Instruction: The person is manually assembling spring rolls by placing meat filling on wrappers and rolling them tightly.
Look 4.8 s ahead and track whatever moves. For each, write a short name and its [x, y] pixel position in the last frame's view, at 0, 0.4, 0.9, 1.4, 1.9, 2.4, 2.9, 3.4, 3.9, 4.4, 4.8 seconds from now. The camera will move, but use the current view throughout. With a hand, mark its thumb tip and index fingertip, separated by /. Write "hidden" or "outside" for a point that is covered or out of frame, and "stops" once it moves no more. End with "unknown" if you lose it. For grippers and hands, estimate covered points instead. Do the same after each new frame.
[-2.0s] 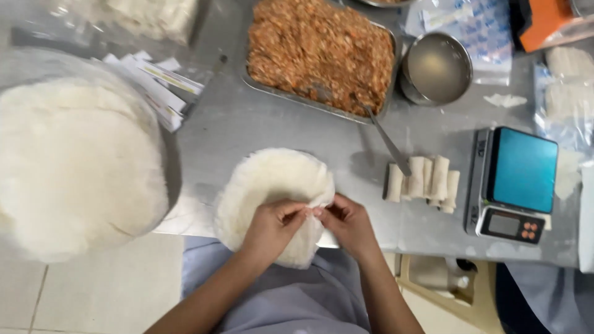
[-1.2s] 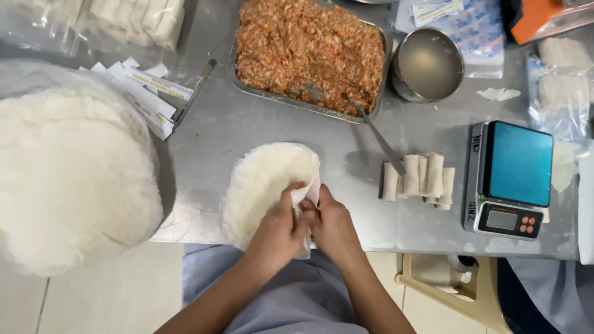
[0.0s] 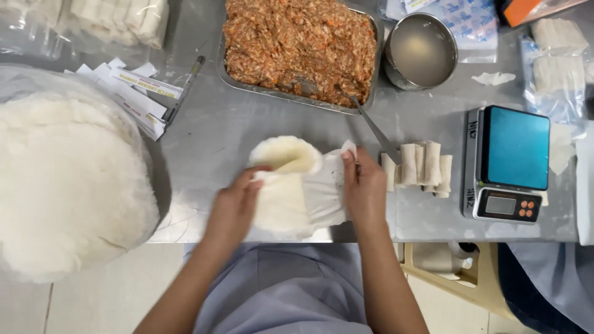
small stack of round wrappers: [283, 184] [98, 197] stops
single thin spring roll wrapper: [327, 188] [292, 178] [306, 180] [279, 171] [279, 171] [279, 171] [279, 171] [281, 180] [289, 177] [279, 187] [273, 181]
metal fork: [371, 123] [371, 123] [367, 116] [381, 108] [315, 188] [328, 196] [306, 188] [383, 128] [381, 137] stops
portion of meat filling: hidden hidden hidden [338, 99] [279, 177] [277, 190] [279, 198] [284, 204] hidden hidden hidden
left hand: [257, 186]/[268, 171] [48, 207]/[54, 222] [262, 171]/[259, 147] [264, 223]/[262, 216] [271, 217]/[264, 215] [272, 223]/[265, 225] [273, 234]/[269, 235] [277, 234]/[272, 233] [280, 163]/[280, 165] [262, 210]/[263, 203] [240, 205]/[249, 193]
right hand: [345, 155]/[345, 156] [330, 156]/[329, 160] [381, 143]/[381, 123] [415, 125]/[394, 107] [347, 202]/[326, 188] [359, 212]/[341, 197] [339, 206]/[321, 192] [388, 158]/[378, 136] [282, 217]/[273, 206] [294, 210]/[295, 205] [262, 201]/[258, 190]

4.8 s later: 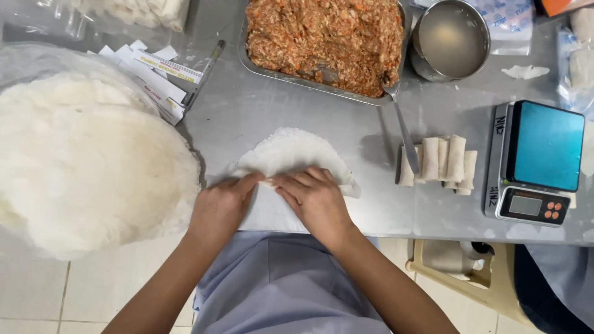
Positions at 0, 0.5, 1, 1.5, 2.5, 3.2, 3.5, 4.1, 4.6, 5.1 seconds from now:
small stack of round wrappers: [110, 178] [110, 178] [110, 178] [110, 178] [110, 178] [110, 178] [110, 178] [110, 178] [147, 168] [230, 169]
single thin spring roll wrapper: [288, 169] [317, 173] [302, 167] [303, 163] [297, 191] [297, 180] [299, 180] [302, 166] [432, 191] hidden
left hand: [255, 191]/[264, 180] [306, 186]/[323, 189] [313, 199]/[327, 173] [295, 190]/[318, 183] [297, 216]/[297, 206] [291, 187]/[291, 184] [288, 184]/[289, 174] [288, 170]/[295, 159] [189, 194]/[175, 160] unknown
right hand: [278, 188]/[274, 176] [348, 199]/[350, 193] [312, 198]/[332, 159] [429, 82]/[454, 54] [303, 218]/[302, 209] [298, 200]/[297, 189] [309, 191]/[308, 176] [311, 180]/[306, 160] [432, 213]/[445, 213] [447, 219]/[420, 206]

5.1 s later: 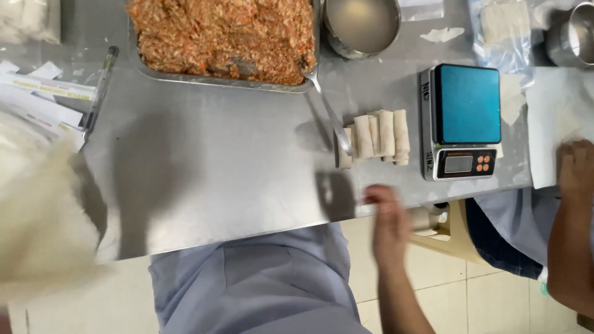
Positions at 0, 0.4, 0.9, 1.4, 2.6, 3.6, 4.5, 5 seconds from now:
small stack of round wrappers: [161, 192] [229, 179] [218, 183] [218, 183] [218, 183] [218, 183] [223, 177] [184, 178]
bunch of spring rolls: [374, 136] [374, 136] [374, 136] [374, 136] [378, 148] [503, 101] [503, 101] [500, 95]
right hand: [387, 200]/[363, 190] [306, 214]/[288, 200] [419, 171]/[425, 161] [438, 178]/[436, 171] [371, 172]/[388, 137] [364, 254]/[360, 240] [355, 235]/[349, 226] [478, 126]/[519, 81]

